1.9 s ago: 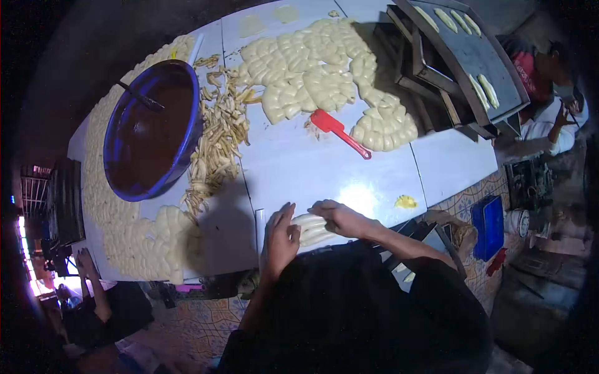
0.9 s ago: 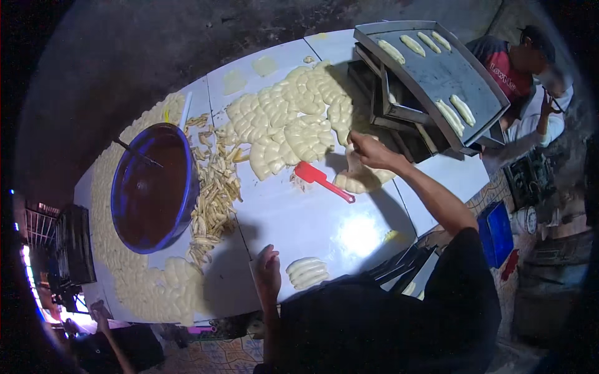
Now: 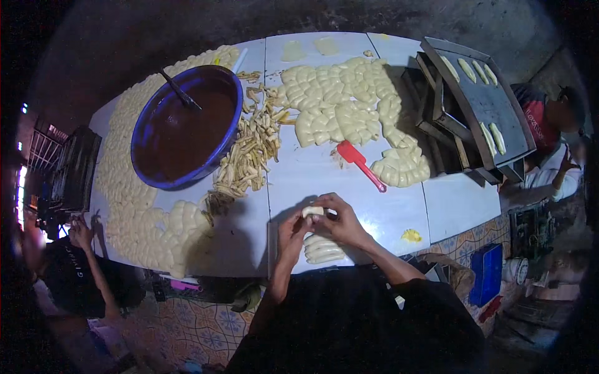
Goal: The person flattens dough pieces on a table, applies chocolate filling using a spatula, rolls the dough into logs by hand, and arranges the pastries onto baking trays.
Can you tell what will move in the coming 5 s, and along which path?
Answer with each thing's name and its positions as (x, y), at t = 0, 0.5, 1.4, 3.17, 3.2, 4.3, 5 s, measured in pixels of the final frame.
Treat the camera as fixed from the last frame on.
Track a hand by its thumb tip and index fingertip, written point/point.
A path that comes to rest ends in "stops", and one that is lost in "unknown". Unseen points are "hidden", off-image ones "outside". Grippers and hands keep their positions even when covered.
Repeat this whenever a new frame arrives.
red spatula: (358, 163) (358, 163) (358, 163) (358, 163) (358, 163) hidden (244, 124)
white rolling pin: (271, 248) (271, 248) (314, 201) (309, 210) (310, 212) hidden (258, 247)
dough piece for a filled log: (314, 212) (313, 206) (312, 195) stops
left hand: (307, 214)/(302, 200) (316, 217)/(307, 194) (294, 210)/(299, 198) (287, 218)/(288, 208) (287, 220)/(288, 209) (302, 143)/(288, 123) (268, 243)/(264, 229)
right hand: (312, 215)/(312, 205) (321, 218)/(315, 202) (320, 205)/(320, 196) (338, 209)/(335, 197) (339, 211)/(336, 199) (337, 146)/(339, 136) (266, 127)/(264, 121)

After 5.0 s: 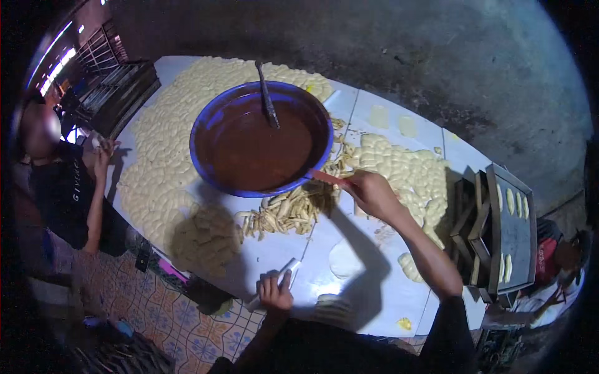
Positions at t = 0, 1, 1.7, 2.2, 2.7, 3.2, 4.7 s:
red spatula: (329, 179) (363, 250) (391, 263) (399, 248) stops
white rolling pin: (277, 283) (272, 283) (270, 282) (273, 282) (279, 263) stops
dough piece for a filled log: (344, 260) (344, 260) (344, 260) (344, 260) (344, 260) (345, 252) (338, 292)
left hand: (282, 280)/(286, 268) (282, 277)/(285, 263) (283, 276)/(286, 261) (285, 278)/(287, 262) (321, 269)/(325, 257) (333, 248)/(337, 244) (321, 285)/(332, 273)
right hand: (341, 187)/(340, 180) (366, 259)/(364, 249) (392, 272)/(390, 258) (299, 221)/(296, 213) (346, 258)/(350, 251) (353, 254)/(352, 249) (347, 293)/(338, 278)

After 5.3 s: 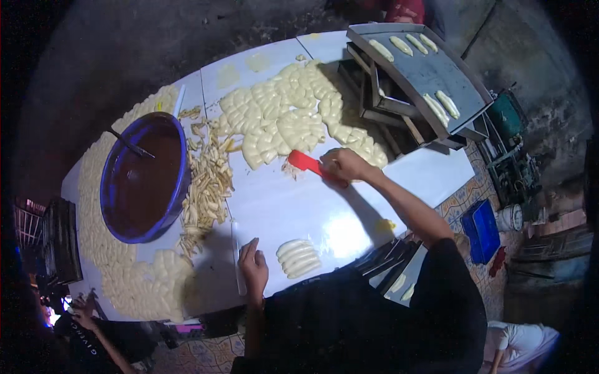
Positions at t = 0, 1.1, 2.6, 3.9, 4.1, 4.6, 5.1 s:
red spatula: (314, 166) (314, 166) (314, 166) (319, 162) (291, 161) (178, 174) (240, 184)
white rolling pin: (240, 257) (240, 257) (241, 258) (266, 191) (239, 235) (241, 270) (229, 277)
dough piece for a filled log: hidden (315, 171) (271, 219) (278, 214) stops
left hand: (260, 251)/(257, 238) (272, 218)/(280, 201) (248, 265)/(236, 254) (268, 200)/(268, 173) (247, 239)/(239, 219) (250, 267)/(242, 257) (239, 269)/(230, 258)
right hand: (333, 169)/(325, 164) (309, 193)/(302, 168) (296, 224)/(287, 209) (316, 167)/(320, 158) (286, 159)/(287, 156) (179, 186)/(177, 186) (241, 188)/(235, 192)

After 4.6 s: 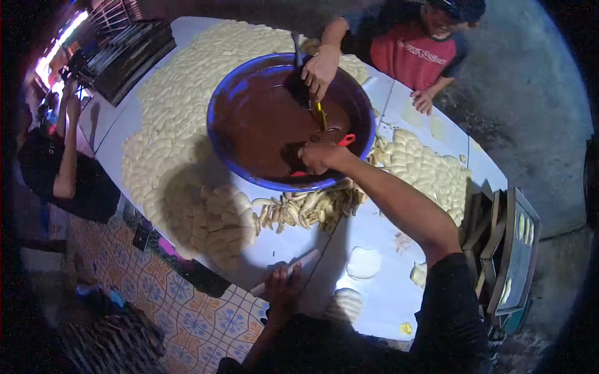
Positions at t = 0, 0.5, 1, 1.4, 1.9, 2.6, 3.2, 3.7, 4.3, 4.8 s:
red spatula: (326, 156) (377, 229) (368, 276) (414, 244) (412, 256) stops
dough piece for a filled log: (363, 263) (363, 263) (363, 263) (363, 263) (363, 263) (357, 264) (358, 260) (360, 253) (365, 250) (350, 286)
left hand: (292, 274)/(295, 262) (284, 270)/(288, 257) (282, 267)/(289, 251) (286, 266)/(293, 251) (288, 265)/(292, 248) (345, 255)/(353, 248) (349, 255)/(353, 253) (345, 260)/(348, 249) (354, 247)/(364, 226) (334, 283)/(345, 269)
right hand: (308, 162)/(305, 158) (374, 232)/(363, 227) (363, 284)/(366, 271) (387, 246)/(389, 242) (349, 195)/(349, 192) (356, 258)/(358, 254) (367, 261)/(365, 256) (365, 263)/(369, 255) (368, 250)/(371, 239) (359, 292)/(356, 279)

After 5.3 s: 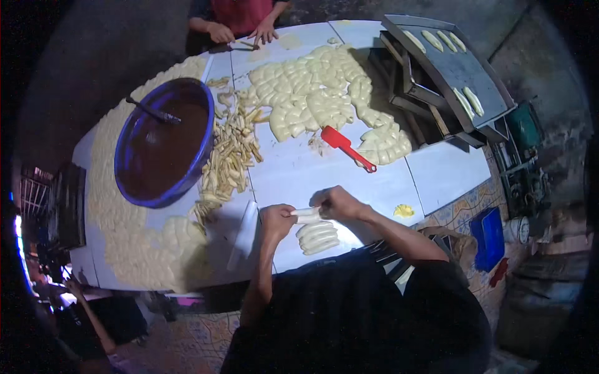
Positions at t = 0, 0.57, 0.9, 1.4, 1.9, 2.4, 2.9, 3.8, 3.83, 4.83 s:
dough piece for a filled log: (308, 219) (299, 197) (389, 269) (420, 245) (425, 250) stops
dough piece for a filled log: (306, 212) (301, 192) (396, 269) (424, 248) (428, 252) stops
pair of dough logs: (315, 231) (315, 231) (315, 231) (315, 231) (315, 231) (311, 226) (301, 207) (436, 263) stops
pair of dough logs: (320, 245) (320, 245) (320, 245) (320, 245) (320, 245) (320, 245) (320, 245) (320, 245) (320, 245) (379, 264)
left hand: (294, 213)/(293, 207) (274, 194)/(274, 190) (350, 269)/(352, 266) (317, 310)/(317, 302) (290, 238)/(285, 237) (295, 225)/(296, 217) (287, 218)/(287, 207) (321, 297)/(318, 289) (319, 293)/(316, 288) (311, 215)/(305, 200)
right hand: (323, 210)/(314, 203) (293, 195)/(294, 185) (400, 258)/(391, 250) (421, 248)/(426, 244) (381, 245)/(378, 234) (330, 219)/(318, 211) (297, 214)/(291, 199) (424, 266)/(429, 263) (425, 267)/(429, 265) (389, 259)/(376, 252)

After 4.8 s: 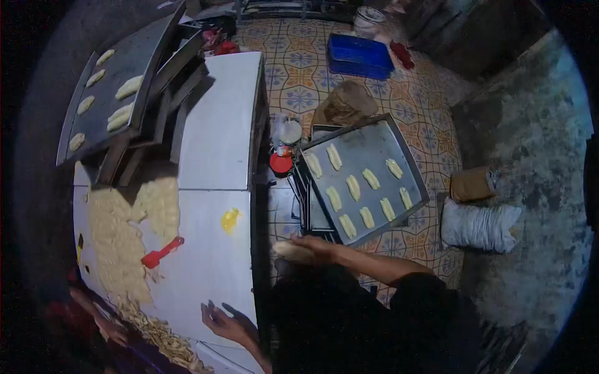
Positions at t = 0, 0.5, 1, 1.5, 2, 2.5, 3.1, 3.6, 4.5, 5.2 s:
pair of dough logs: (293, 251) (349, 150) stops
small dough ball: hidden hidden hidden hidden hidden hidden (192, 171) (226, 162) (202, 148) (202, 148)
small dough ball: hidden hidden hidden hidden hidden hidden hidden hidden (208, 190) (221, 161)
left hand: (216, 306)/(204, 302) (223, 299)/(207, 297) (242, 299)/(224, 294) (246, 335)/(237, 333) (245, 340)/(238, 338) (252, 331)/(250, 331) (216, 293)/(209, 289) (189, 207)/(166, 199) (199, 200)/(191, 193) (194, 210)/(173, 203)
right hand: (291, 238)/(280, 246) (354, 155)/(354, 142) (313, 205)/(307, 190) (259, 262)/(245, 253) (205, 292)/(183, 276) (198, 254)/(196, 253) (185, 173)/(187, 166) (220, 158)/(215, 150) (201, 163)/(200, 160) (187, 198)/(177, 193)

